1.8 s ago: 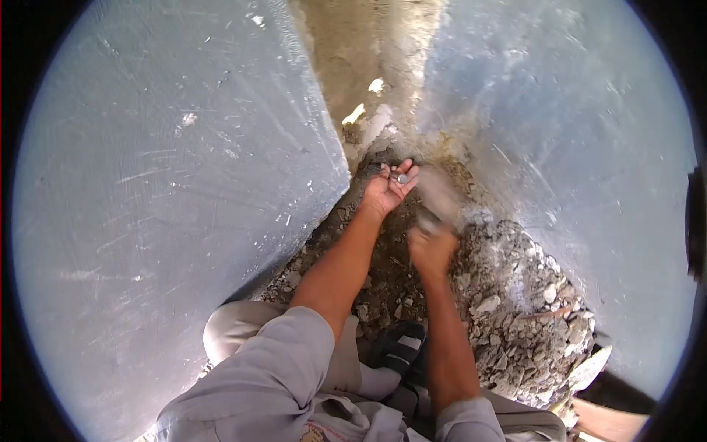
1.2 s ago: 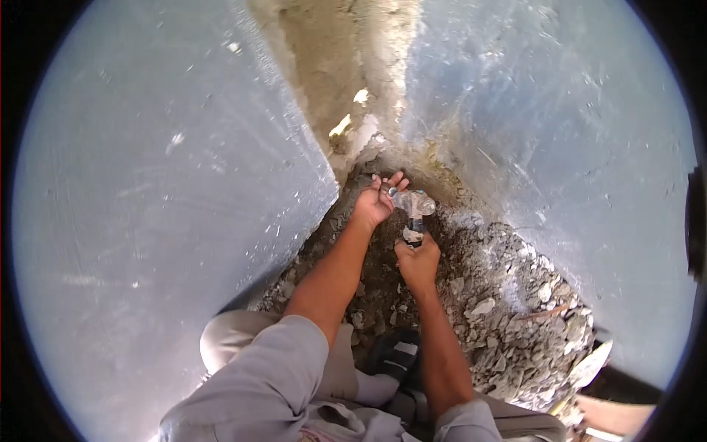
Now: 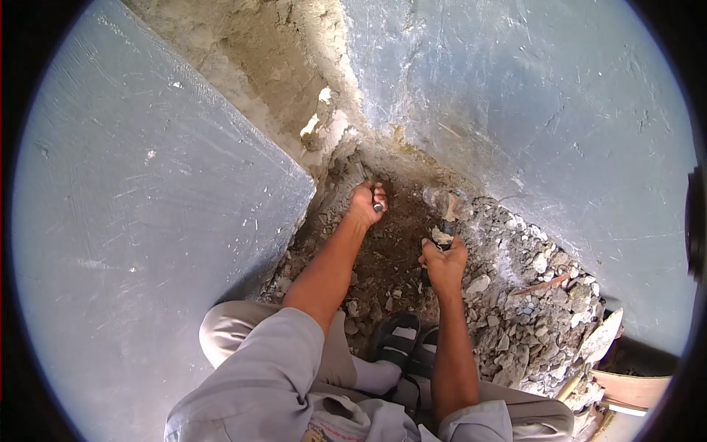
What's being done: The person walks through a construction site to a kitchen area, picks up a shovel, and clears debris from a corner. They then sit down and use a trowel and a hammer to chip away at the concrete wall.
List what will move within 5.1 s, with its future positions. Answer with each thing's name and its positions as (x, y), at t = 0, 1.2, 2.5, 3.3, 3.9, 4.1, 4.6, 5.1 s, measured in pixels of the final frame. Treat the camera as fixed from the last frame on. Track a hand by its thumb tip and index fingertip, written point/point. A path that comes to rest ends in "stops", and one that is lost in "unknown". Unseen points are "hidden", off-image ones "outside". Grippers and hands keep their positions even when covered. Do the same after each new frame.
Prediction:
claw hammer with black grip: (447, 228) (476, 228) (480, 210) (399, 224) (403, 219) (494, 170) (435, 187) (417, 203)
steel chisel: (372, 197) (390, 207) (372, 185) (376, 188) (376, 182) stops
left hand: (369, 181)/(377, 184) (387, 204)/(393, 204) (363, 180)/(372, 175) (368, 178)/(379, 174) (368, 174)/(373, 178) (366, 177)/(372, 179) (368, 177)/(375, 177) (371, 177)/(377, 176)
right hand: (426, 241)/(434, 237) (438, 233)/(449, 230) (426, 221)/(435, 209) (385, 240)/(394, 234) (390, 224)/(397, 221) (448, 190)/(454, 182) (414, 211)/(423, 200) (400, 225)/(408, 216)

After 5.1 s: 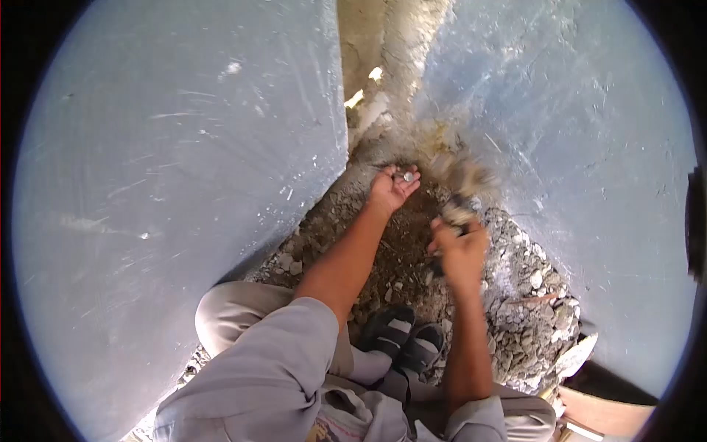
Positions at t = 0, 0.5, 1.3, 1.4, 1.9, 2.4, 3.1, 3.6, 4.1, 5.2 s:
claw hammer with black grip: (461, 206) (431, 217) (456, 213) (458, 216) (429, 183) (408, 207) (404, 220) (395, 224) (395, 246) (418, 242)
steel chisel: (399, 173) (397, 179) (391, 180) (392, 182) (394, 183) (384, 186) (378, 183) (378, 186) (377, 192) (409, 191)
left hand: (392, 166)/(399, 167) (391, 165)/(397, 166) (384, 172)/(392, 173) (384, 171)/(390, 173) (387, 174)/(392, 173) (387, 182)/(391, 181) (376, 185)/(382, 187) (379, 184)/(384, 189) (382, 192)/(382, 196) (403, 206)/(408, 215)
right hand: (442, 223)/(448, 215) (420, 229)/(425, 222) (437, 228)/(444, 222) (441, 230)/(447, 226) (419, 199)/(433, 195) (413, 220)/(426, 210) (404, 239)/(417, 231) (400, 240)/(414, 235) (400, 259)/(409, 259) (429, 247)/(437, 248)

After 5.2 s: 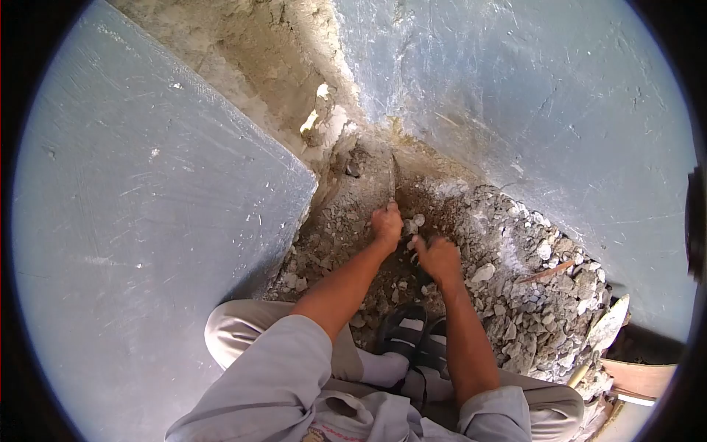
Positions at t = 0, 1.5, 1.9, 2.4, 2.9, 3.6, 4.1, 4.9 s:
claw hammer with black grip: (415, 238) (414, 254) (414, 254) (414, 254) (414, 254) (414, 254) (414, 243) (418, 214)
steel chisel: (392, 190) (419, 203) (420, 204) (421, 204) (423, 193) (406, 242) (368, 248) (363, 226)
left hand: (390, 206)/(396, 214) (359, 170)/(353, 172) (359, 169)/(352, 170) (360, 171)/(346, 167) (382, 193)/(378, 189) (401, 219)/(415, 224) (361, 231)/(362, 228) (358, 210)/(360, 211)
right hand: (418, 240)/(431, 240) (426, 227)/(432, 223) (426, 227)/(433, 222) (427, 228)/(433, 224) (434, 218)/(437, 215) (412, 246)/(413, 239) (413, 270)/(432, 252) (405, 239)/(419, 228)

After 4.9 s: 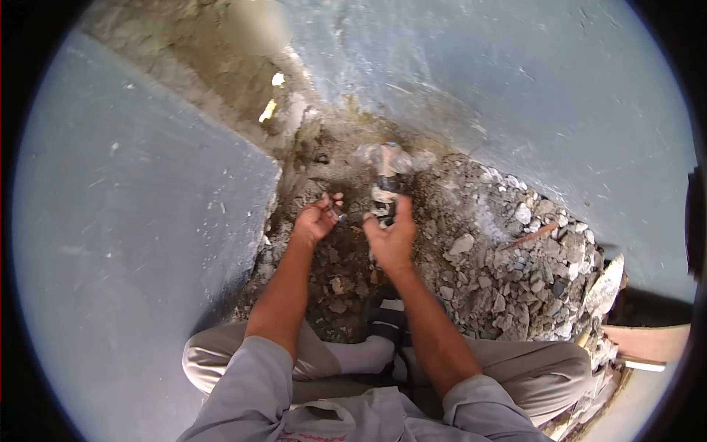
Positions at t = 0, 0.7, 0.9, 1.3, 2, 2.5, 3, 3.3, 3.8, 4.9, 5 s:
claw hammer with black grip: (386, 190) (363, 210) (377, 201) (362, 214) (445, 220) (453, 225) (447, 220) (353, 215) (374, 201) (392, 172) (498, 198)
steel chisel: (333, 209) (328, 186) (328, 192) (324, 199) (324, 191) (322, 191) (324, 190) (320, 190) (327, 184) stops
left hand: (326, 194)/(329, 194) (322, 180)/(325, 178) (316, 182)/(318, 179) (313, 187)/(314, 184) (312, 183)/(316, 181) stops
right hand: (369, 213)/(383, 201) (352, 224)/(357, 220) (339, 225)/(344, 215) (343, 237)/(344, 229) (317, 224)/(325, 216) (305, 226)/(313, 223) (307, 233)/(308, 220) (329, 243)/(336, 235) (342, 231)/(349, 222) (332, 214)/(335, 209) (317, 201)/(317, 201)

